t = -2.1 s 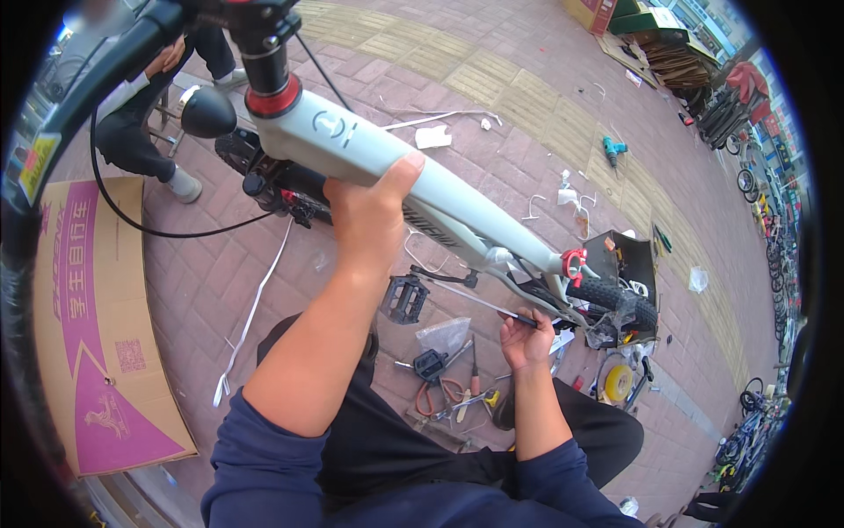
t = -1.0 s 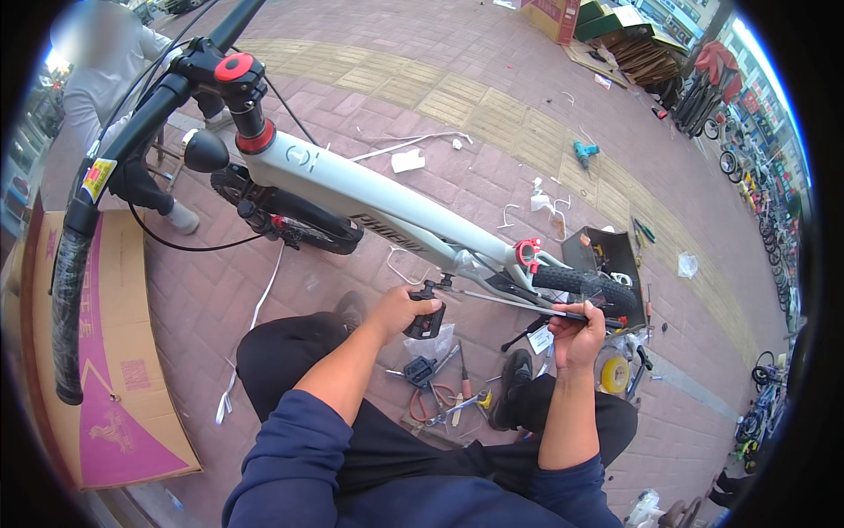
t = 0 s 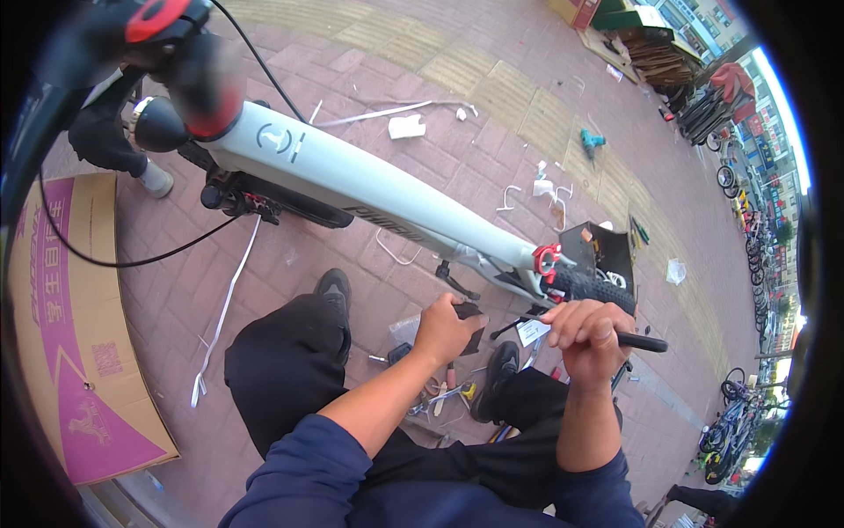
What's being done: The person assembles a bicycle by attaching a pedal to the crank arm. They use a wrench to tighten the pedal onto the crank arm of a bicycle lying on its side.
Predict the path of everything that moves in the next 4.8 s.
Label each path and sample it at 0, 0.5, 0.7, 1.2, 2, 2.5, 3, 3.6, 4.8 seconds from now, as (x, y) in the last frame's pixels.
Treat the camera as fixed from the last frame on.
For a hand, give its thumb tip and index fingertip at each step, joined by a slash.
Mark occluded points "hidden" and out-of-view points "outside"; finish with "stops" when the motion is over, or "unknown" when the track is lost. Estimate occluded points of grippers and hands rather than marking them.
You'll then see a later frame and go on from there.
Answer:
pale grey bicycle: (402, 205) (411, 193) (424, 191) (419, 198) (414, 196) (409, 199) (423, 189) (423, 189) (429, 197)
long wrench with black handle: (567, 329) (503, 278) (608, 307) (594, 313) (466, 264) (419, 254) (581, 327) (575, 352) (602, 334)
black pedal with orange reflectors: (467, 330) (465, 313) (473, 317) (521, 324) hidden hidden (526, 383) stops
black pedal with orange reflectors: (400, 355) (400, 355) (400, 355) (400, 355) (400, 355) (400, 355) (409, 362) (408, 364) (638, 279)
left hand: (485, 320)/(460, 308) (468, 293)/(446, 283) (470, 292)/(445, 284) (510, 305)/(490, 297) (513, 304)/(498, 299) (515, 309)/(509, 307) (409, 339)/(403, 339) (411, 366)/(407, 361) (457, 179)/(458, 183)
right hand: (602, 324)/(581, 340) (492, 255)/(498, 281) (666, 286)/(638, 310) (617, 298)/(596, 315) (453, 275)/(477, 279) (404, 257)/(421, 261) (556, 315)/(565, 337) (546, 344)/(559, 354) (628, 282)/(626, 274)

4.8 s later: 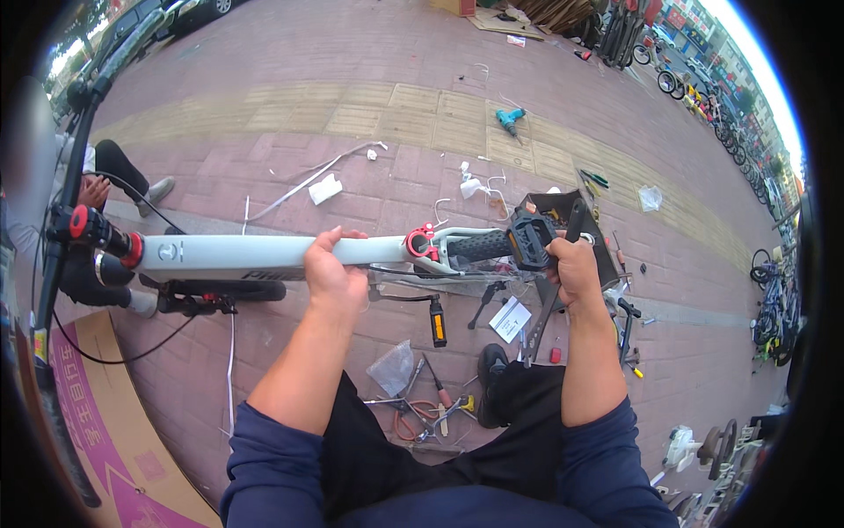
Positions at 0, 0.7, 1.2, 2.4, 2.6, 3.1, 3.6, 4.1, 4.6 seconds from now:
pale grey bicycle: (310, 257) (250, 279) (237, 278) (243, 270) (264, 272) (279, 327) (279, 315) stops
long wrench with black handle: (547, 306) (531, 305) (522, 311) (526, 282) (531, 281) (512, 296) (503, 313) (497, 312) (496, 305)
black pedal with orange reflectors: (530, 242) (496, 298) (495, 312) (478, 307) (490, 299) (496, 329) (487, 326) (470, 295) (471, 299)
left hand: (334, 231)/(339, 232) (246, 256)/(253, 259) (436, 337)/(437, 353) (265, 243)/(271, 250) (288, 248)/(292, 254) (328, 334)/(330, 313) (367, 271)/(355, 266) (369, 284)/(358, 282) (373, 288)/(363, 293)
right hand: (550, 243)/(549, 236) (501, 280)/(497, 281) (492, 288)/(494, 297) (506, 287)/(508, 282) (517, 285)/(521, 285) (509, 311)/(516, 310) (504, 322)/(508, 321) (498, 320)/(502, 313) (495, 316)/(499, 310)

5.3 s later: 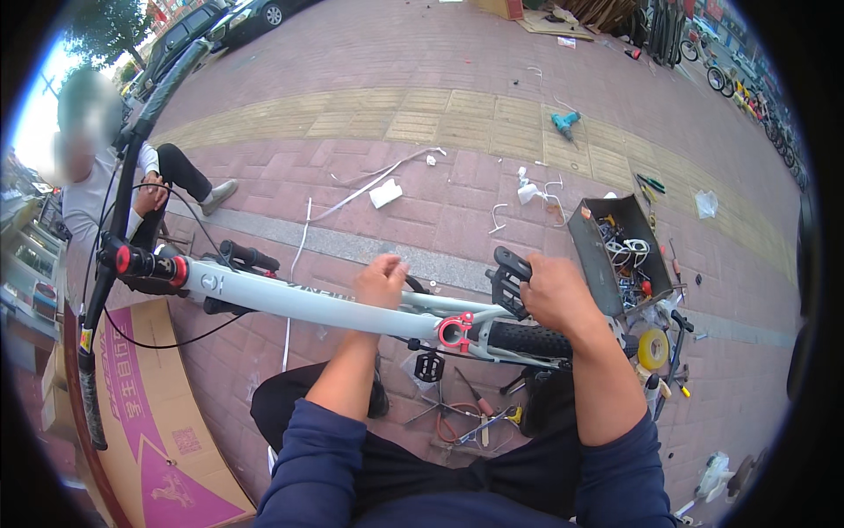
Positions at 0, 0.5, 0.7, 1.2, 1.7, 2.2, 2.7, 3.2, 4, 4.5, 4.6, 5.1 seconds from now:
long wrench with black handle: (530, 275) (481, 250) (463, 236) (452, 219) (441, 218) (432, 216) (425, 218) (435, 217) stops
black pedal with orange reflectors: (510, 289) (443, 255) (438, 256) (433, 243) (423, 244) stops
left hand: (398, 263)/(394, 261) (408, 260)/(422, 255) (425, 270)/(425, 261) (426, 271)/(426, 269) (420, 268)/(419, 275) (413, 269)/(410, 272) (420, 270)/(413, 273) stops
right hand: (528, 282)/(530, 274) (463, 246)/(448, 237) (446, 244)/(435, 230) (423, 231)/(428, 223) (421, 230)/(432, 222) (413, 228)/(429, 232) (401, 226)/(422, 231) (405, 217)/(422, 227) (415, 217)/(428, 225) (409, 224)/(425, 225) stops

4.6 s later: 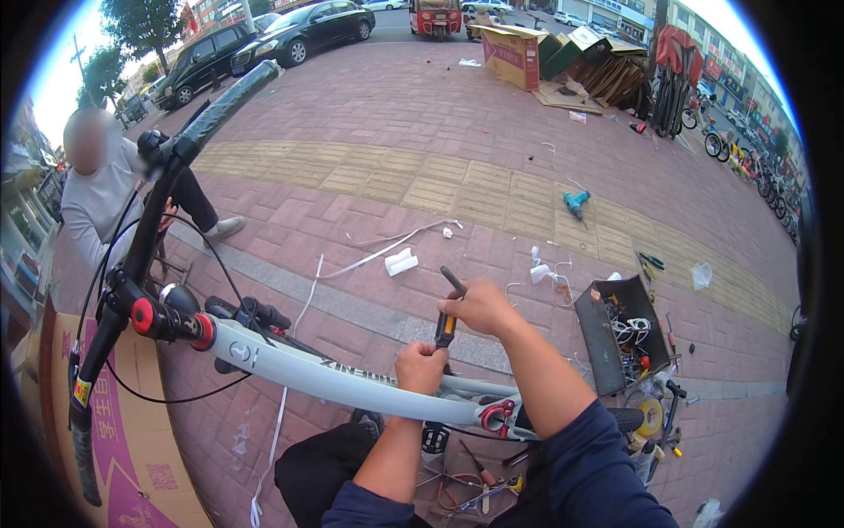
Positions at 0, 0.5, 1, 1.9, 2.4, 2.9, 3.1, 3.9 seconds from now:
long wrench with black handle: (471, 296) (472, 299) (474, 299) (468, 299) (472, 301) (476, 302) (474, 299) (538, 293)
right hand: (442, 306)/(456, 306) (443, 306)/(452, 304) (449, 305)/(456, 305) (439, 308)/(451, 308) (443, 304)/(450, 307) (453, 307)/(455, 305) (452, 306)/(453, 303) (515, 281)/(526, 277)

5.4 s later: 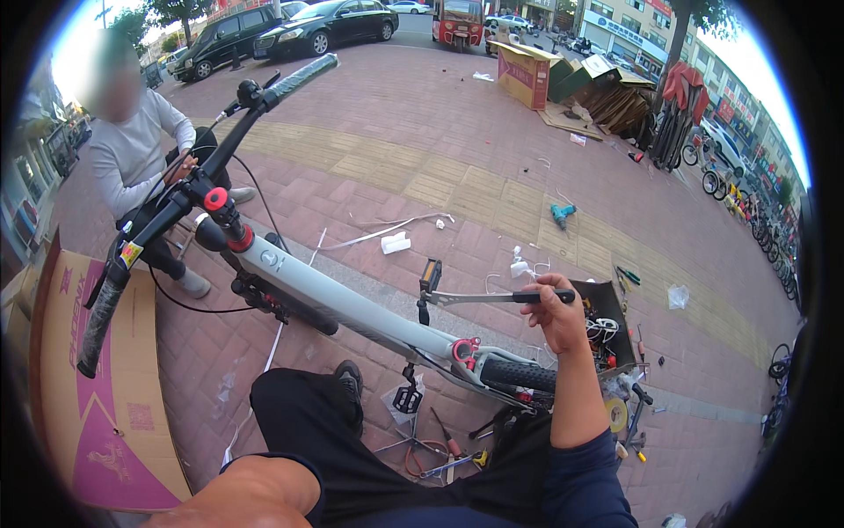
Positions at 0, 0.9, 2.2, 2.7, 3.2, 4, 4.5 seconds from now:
long wrench with black handle: (498, 298) (491, 315) (430, 312) (529, 327) (433, 296) (447, 292) (461, 321)
black pedal with orange reflectors: (407, 399) (409, 397) (455, 424) (363, 387) (453, 416) (428, 416) (408, 416)
black pedal with orange reflectors: (430, 276) (428, 274) (399, 295) (478, 300) (388, 275) (393, 276) (434, 310)
right hand: (544, 286)/(539, 279) (538, 337)/(541, 325) (447, 315)/(435, 314) (556, 335)/(541, 333) (464, 307)/(450, 303) (471, 297)/(449, 290) (471, 324)/(472, 327)

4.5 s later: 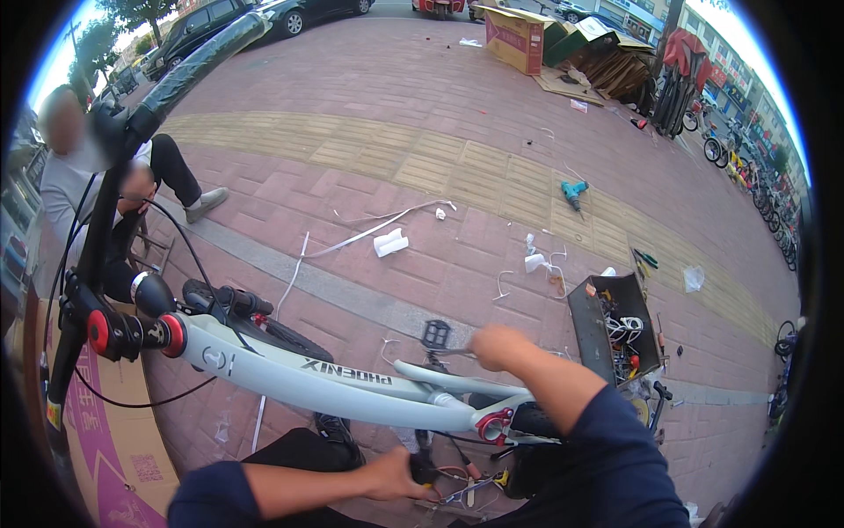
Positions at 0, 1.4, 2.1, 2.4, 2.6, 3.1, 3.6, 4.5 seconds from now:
long wrench with black handle: (472, 351) (547, 381) (563, 386) (569, 386) (569, 383) (576, 373) (545, 371) (470, 366)
black pedal with orange reflectors: (422, 466) hidden (377, 429) (378, 429) (377, 426) (352, 424) (351, 437) (433, 484)
black pedal with orange reflectors: (437, 334) (454, 328) (483, 334) (485, 333) (486, 333) (505, 347) (492, 347) (417, 337)
left hand: (426, 490)/(411, 464) (421, 425)/(413, 416) (423, 412)/(421, 404) (423, 412)/(422, 404) (421, 412)/(420, 401) (403, 411)/(400, 395) (380, 421)/(377, 408) (470, 461)/(472, 460)
right hand: (485, 356)/(485, 356) (593, 403)/(573, 380) (602, 395)/(601, 388) (615, 394)/(606, 389) (614, 393)/(609, 387) (589, 378)/(601, 382) (565, 373)/(574, 375) (482, 371)/(487, 371)

